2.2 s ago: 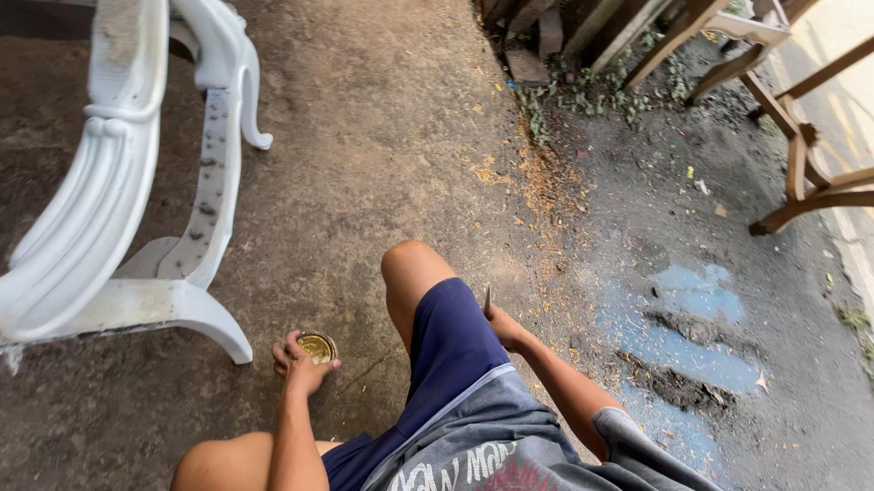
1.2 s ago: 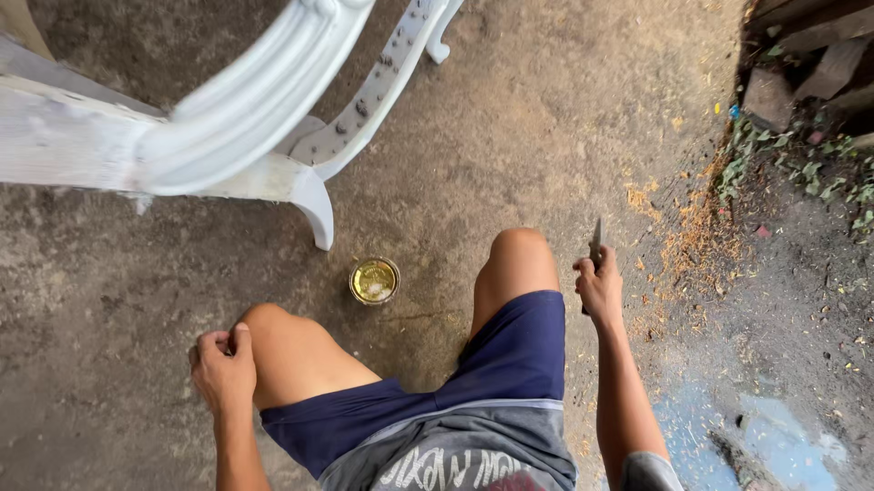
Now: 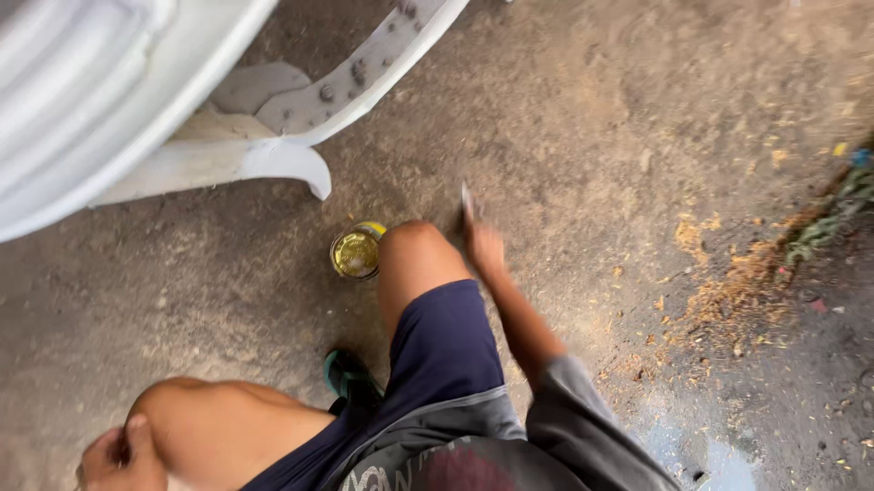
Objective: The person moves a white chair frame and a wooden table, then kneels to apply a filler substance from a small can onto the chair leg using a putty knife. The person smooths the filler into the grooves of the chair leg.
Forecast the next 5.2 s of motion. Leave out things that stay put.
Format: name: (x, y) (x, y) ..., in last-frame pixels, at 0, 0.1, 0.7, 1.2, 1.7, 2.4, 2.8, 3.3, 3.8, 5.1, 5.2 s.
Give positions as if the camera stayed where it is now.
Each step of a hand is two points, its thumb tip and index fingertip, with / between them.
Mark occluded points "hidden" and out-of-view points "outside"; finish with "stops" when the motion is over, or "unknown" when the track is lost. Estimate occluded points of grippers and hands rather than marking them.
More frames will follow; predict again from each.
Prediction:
black-handled knife: (468, 214) (479, 284) (455, 211) hidden hidden (293, 327) (299, 280) stops
left hand: (140, 426)/(130, 439) (137, 422)/(124, 434) (141, 405)/(121, 420) (150, 414)/(119, 434) (174, 379)/(129, 392) (242, 338)/(262, 316) (91, 438)/(89, 422) (140, 442)/(155, 417) (149, 458)/(160, 431) (118, 445)/(139, 411) (119, 443)/(141, 411)
right hand: (468, 227)/(468, 202) (472, 300)/(477, 266) (449, 234)/(455, 201) (445, 206)/(444, 186) (456, 318)/(462, 312) (297, 336)/(304, 327) (309, 289)/(312, 282) stops

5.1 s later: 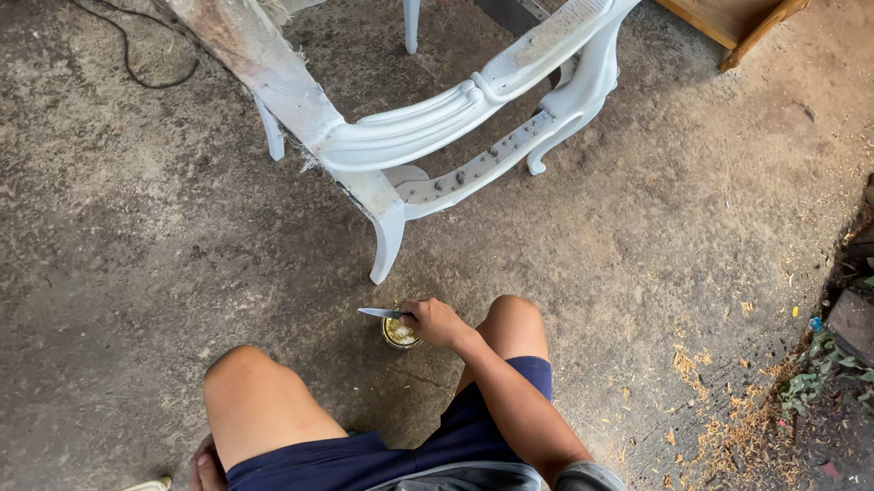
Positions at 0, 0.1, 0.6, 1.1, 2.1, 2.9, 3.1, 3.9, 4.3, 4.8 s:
black-handled knife: (392, 314) (393, 313) (396, 312) (399, 313) (394, 310) (407, 283) (406, 285) (435, 305) (437, 303) (438, 322)
round gold can lid: (402, 329) (402, 329) (402, 329) (402, 329) (402, 329) (402, 329) (412, 315) (408, 324) (410, 327) (389, 350)
left hand: (195, 447)/(213, 424) (196, 446)/(214, 426) (188, 438)/(207, 418) (196, 426)/(214, 407) (208, 432)/(217, 418) (407, 338)/(396, 304) (415, 349)/(417, 304) (406, 347)/(418, 302) (417, 354)/(408, 305) (394, 367)/(385, 326)
right hand: (402, 320)/(406, 317) (403, 320)/(406, 317) (404, 317)/(409, 315) (408, 320)/(410, 316) (403, 316)/(404, 311) (408, 294)/(411, 288) (411, 295)/(411, 286) (436, 314)/(439, 301) (444, 316)/(442, 298) (446, 327)/(441, 312)

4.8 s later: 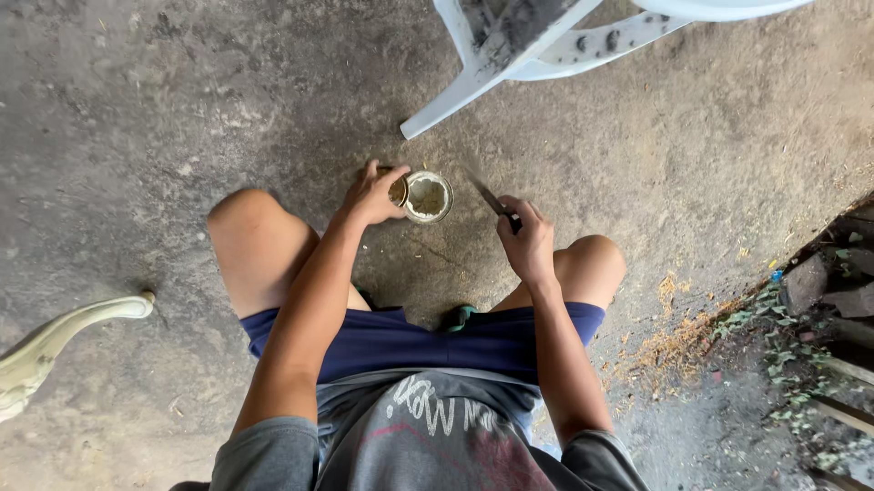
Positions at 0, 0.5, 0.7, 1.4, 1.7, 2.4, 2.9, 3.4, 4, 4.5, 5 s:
black-handled knife: (496, 205) (457, 203) (450, 195) (450, 196) (444, 200) (479, 209) (446, 189) (442, 193) (475, 187) (502, 227) (711, 211)
round gold can lid: (395, 190) (407, 188) (413, 190) (415, 196) (416, 195) (411, 194) (414, 193) (410, 193) (408, 181) (405, 182) (400, 184)
left hand: (404, 215)/(402, 164) (413, 218)/(421, 171) (419, 222)/(425, 172) (415, 225)/(427, 173) (409, 227)/(428, 176) (415, 226)/(420, 169) (417, 224)/(421, 168) (413, 224)/(417, 169) (414, 214)/(416, 156) (410, 214)/(429, 166) (402, 214)/(422, 161)
right hand: (503, 214)/(503, 195) (471, 210)/(467, 206) (458, 203)/(455, 195) (456, 206)/(454, 196) (445, 200)/(444, 194) (497, 208)/(495, 205) (456, 193)/(452, 190) (443, 190)/(443, 185) (498, 189)/(496, 184) (498, 255)/(500, 241) (692, 224)/(730, 207)

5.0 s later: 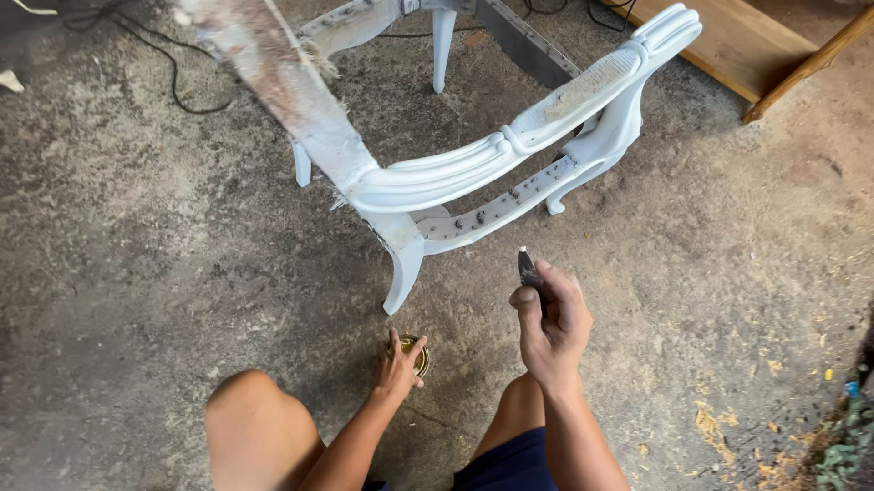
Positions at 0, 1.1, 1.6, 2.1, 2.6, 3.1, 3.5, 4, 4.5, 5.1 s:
black-handled knife: (529, 273) (536, 202) (543, 204) (541, 223) (516, 218) (507, 213) (506, 206) (512, 205) (514, 206) (507, 202)
small green and yellow filler can: (411, 359) (411, 359) (427, 359) (444, 296) (472, 305) (450, 306) (442, 305) (439, 308) stops
round gold can lid: (410, 356) (428, 353) (419, 358) (402, 289) (428, 293) (417, 297) (414, 295) (412, 300) stops
left hand: (418, 382)/(423, 332) (432, 382)/(441, 333) (423, 387)/(432, 336) (409, 335)/(405, 252) (451, 325)/(429, 248) (437, 334)/(421, 260) (438, 328)/(426, 256) (437, 334)/(424, 261) stops
right hand: (525, 286)/(535, 266) (533, 219)/(546, 202) (537, 221)/(553, 204) (539, 243)/(550, 226) (522, 239)/(533, 220) (507, 232)/(515, 213) (498, 223)/(510, 204) (504, 219)/(518, 204) (506, 216)/(518, 204) (500, 218)/(511, 203)

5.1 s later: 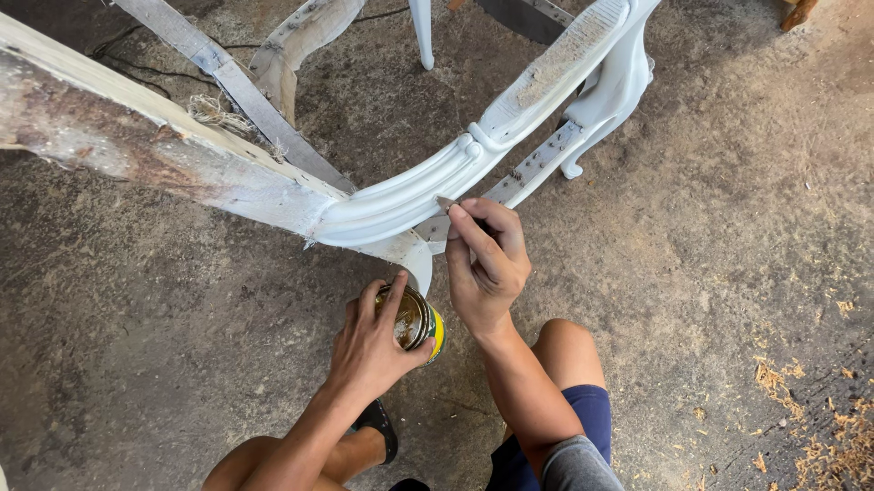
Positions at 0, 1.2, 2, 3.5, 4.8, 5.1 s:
black-handled knife: (455, 209) (451, 217) (456, 205) (442, 208) (467, 195) (450, 205)
round gold can lid: (400, 318) (407, 317) (411, 319) stops
left hand: (429, 352)/(401, 272) (433, 350)/(405, 272) (438, 349)/(408, 274) (444, 349)/(415, 273) stops
right hand: (454, 225)/(455, 211) (472, 236)/(462, 214) (476, 238)/(454, 213) (467, 236)/(435, 212) (483, 209)/(460, 189) (457, 223)/(452, 208)

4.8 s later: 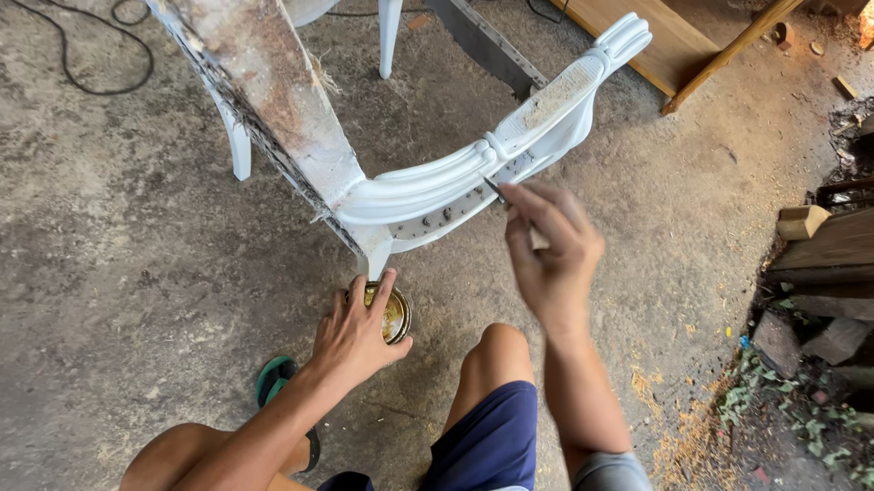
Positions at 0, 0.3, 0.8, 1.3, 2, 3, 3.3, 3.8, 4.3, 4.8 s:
black-handled knife: (501, 195) (466, 203) (463, 199) (467, 198) (457, 211) (457, 210) (457, 206) (462, 206) stops
right hand: (510, 210)/(499, 189) (467, 221)/(472, 206) (461, 216)/(468, 202) (460, 213)/(469, 201) (473, 233)/(472, 210) (451, 223)/(456, 207) (452, 220)/(455, 204) (455, 221)/(459, 204) (459, 216)/(465, 201) (467, 221)/(469, 203)

